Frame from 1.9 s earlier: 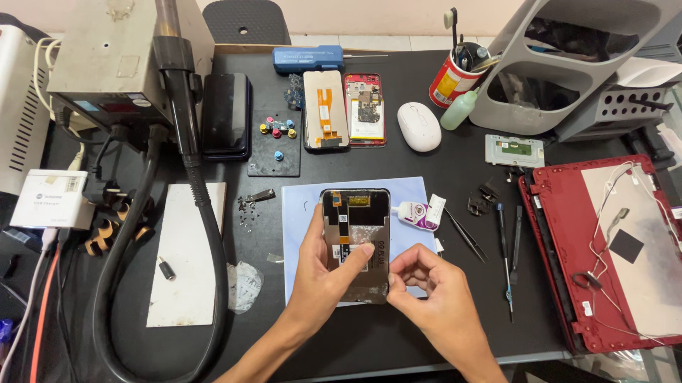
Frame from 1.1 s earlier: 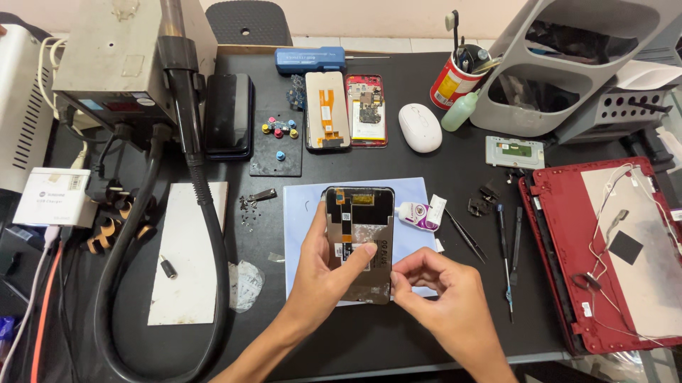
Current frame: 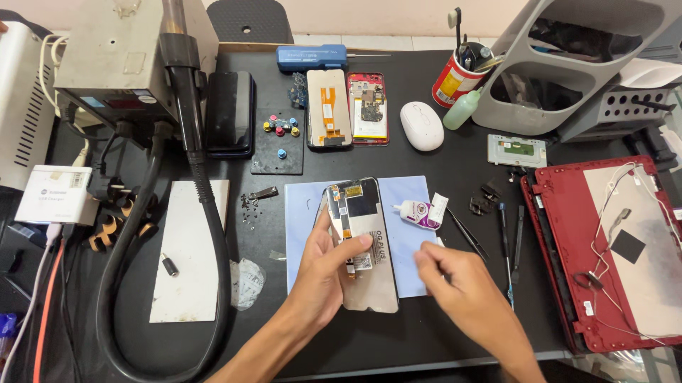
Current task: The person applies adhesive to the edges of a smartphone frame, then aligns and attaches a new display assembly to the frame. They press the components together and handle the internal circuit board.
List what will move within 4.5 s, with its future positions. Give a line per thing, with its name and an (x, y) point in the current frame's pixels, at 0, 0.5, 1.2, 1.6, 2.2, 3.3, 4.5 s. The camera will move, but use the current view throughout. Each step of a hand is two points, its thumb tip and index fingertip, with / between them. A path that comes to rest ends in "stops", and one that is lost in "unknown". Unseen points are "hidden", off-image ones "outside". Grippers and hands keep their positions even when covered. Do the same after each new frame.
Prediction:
phone display assembly: (362, 245) (375, 227) (425, 233) (482, 216) (464, 208) (389, 218) (373, 219)
smartphone frame with black rim: hidden hidden (337, 212) (337, 212) (346, 234) (344, 207) (355, 226)
left hand: (369, 239)/(362, 198) (317, 206)/(360, 192) (346, 212)/(362, 206) (334, 220)/(309, 180) (348, 246)/(330, 214) (331, 209)/(334, 171) (358, 238)/(371, 201)
right hand: (420, 262)/(430, 278) (374, 301)/(406, 202) (455, 270)/(445, 194) (474, 233)/(456, 181) (490, 208)/(468, 184) (388, 275)/(423, 201) (369, 280)/(396, 208)

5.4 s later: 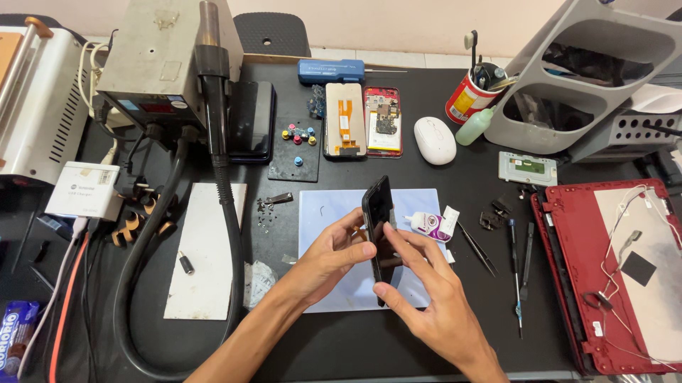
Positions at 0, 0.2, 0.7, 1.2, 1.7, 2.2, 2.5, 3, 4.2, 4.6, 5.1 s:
phone display assembly: (383, 232) (381, 234) (384, 234) (400, 289) (423, 297) (392, 255) (374, 250) (373, 257) (434, 283) (439, 297) (422, 295)
left hand: (372, 249)/(386, 212) (372, 250)/(386, 213) (366, 247)/(389, 221) (370, 272)/(425, 291) (385, 294)/(441, 303) (391, 265)/(410, 249) (374, 253)/(390, 249) (377, 259)/(385, 249) (418, 315)/(446, 274) (425, 327)/(452, 288) (425, 287)/(445, 255)
right hand: (376, 291)/(387, 229) (376, 293)/(384, 232) (375, 293)/(385, 234) (428, 275)/(426, 246) (449, 276)/(443, 271) (415, 287)/(433, 230) (388, 297)/(394, 272) (375, 307)/(385, 288) (458, 261)/(460, 228) (463, 262)/(459, 248) (447, 259)/(438, 247)

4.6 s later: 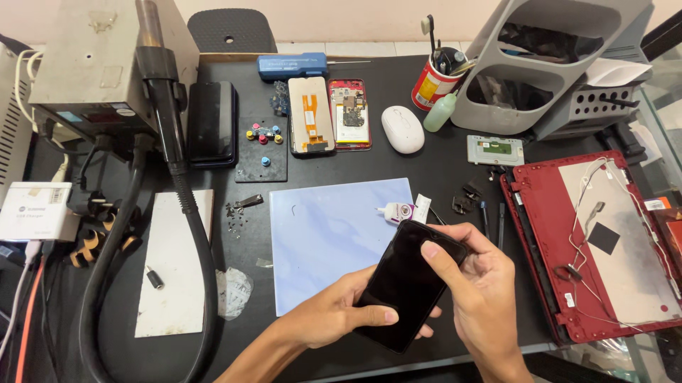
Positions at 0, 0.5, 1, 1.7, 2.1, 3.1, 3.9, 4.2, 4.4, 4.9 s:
phone display assembly: (409, 285) (393, 285) (365, 258) (340, 232) hidden hidden hidden hidden hidden hidden
smartphone frame with black rim: hidden hidden hidden (344, 230) (346, 228) (349, 251) (347, 256) (346, 260) (351, 275) (363, 285)
phone circuit board: (353, 112) (353, 112) (353, 112) (353, 112) (353, 112) (354, 115) (367, 133) (373, 209) (374, 225) (377, 230)
left hand: (395, 317)/(422, 275) (393, 276)/(413, 243) (360, 244)/(381, 216) (330, 222)/(314, 188) (314, 213)/(336, 200) (345, 244)/(351, 220) (344, 247)/(353, 223) (342, 253)/(355, 222) (354, 269)/(370, 234) (362, 280)/(378, 236)
right hand: (430, 248)/(426, 235) (415, 247)/(405, 235) (427, 236)/(416, 207) (359, 280)/(357, 246) (351, 285)/(347, 246) (359, 130)/(375, 128) (388, 139)/(392, 139) (408, 212)/(404, 204) (415, 225)/(412, 217) (415, 233)/(412, 222)

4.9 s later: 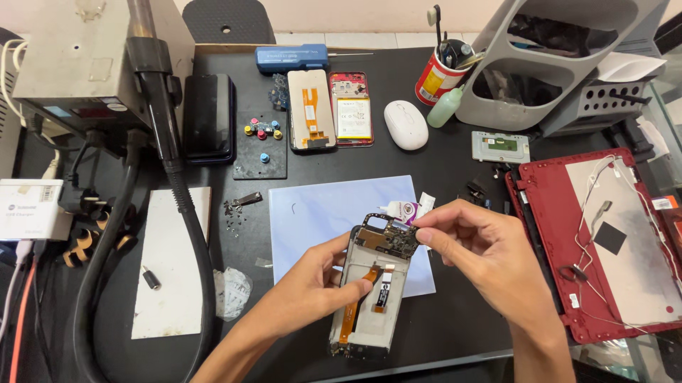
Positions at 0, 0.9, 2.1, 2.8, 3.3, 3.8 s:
left hand: (370, 287)/(385, 240) (370, 280)/(381, 243) (372, 271)/(383, 245) (359, 249)/(379, 249) (355, 243)/(378, 248) (355, 241)/(379, 240)
right hand: (424, 238)/(421, 227) (408, 241)/(403, 231) (407, 238)/(403, 230) (407, 240)/(407, 235) (414, 233)/(401, 220) (396, 243)/(392, 239)

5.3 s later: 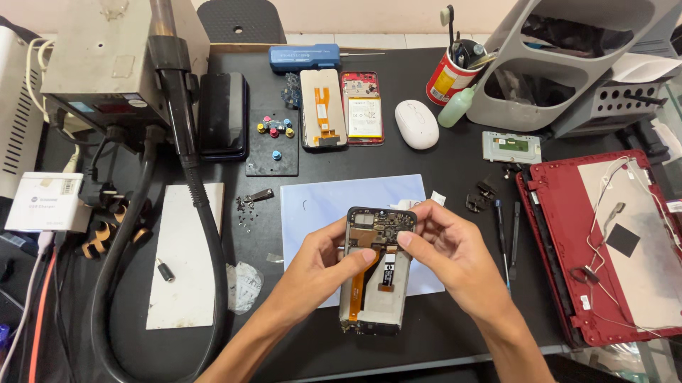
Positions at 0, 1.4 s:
right hand: (403, 238)/(404, 230) (403, 260)/(406, 250)

